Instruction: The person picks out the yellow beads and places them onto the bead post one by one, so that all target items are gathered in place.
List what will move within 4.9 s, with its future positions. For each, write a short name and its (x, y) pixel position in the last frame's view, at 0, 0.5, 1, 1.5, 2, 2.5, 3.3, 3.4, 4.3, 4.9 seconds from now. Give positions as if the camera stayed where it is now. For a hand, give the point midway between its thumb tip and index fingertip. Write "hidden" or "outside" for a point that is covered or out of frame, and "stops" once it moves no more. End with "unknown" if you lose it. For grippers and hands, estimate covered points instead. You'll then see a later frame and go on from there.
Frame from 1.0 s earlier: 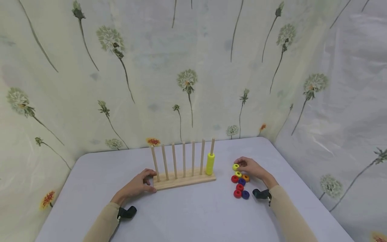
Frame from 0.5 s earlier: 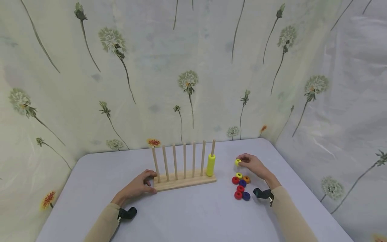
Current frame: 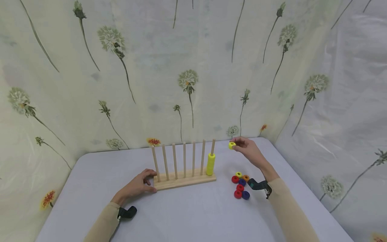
yellow bead: (232, 145) (219, 135) (215, 136) (213, 143) (212, 153) stops
yellow bead: (239, 175) (239, 175) (239, 175) (239, 175) (239, 175) (239, 175) (238, 174) (238, 173) (234, 154) (217, 136)
right hand: (237, 144) (225, 134) (221, 136) (220, 138) (226, 140) (242, 160) (243, 172) (243, 171) (239, 153) (223, 135)

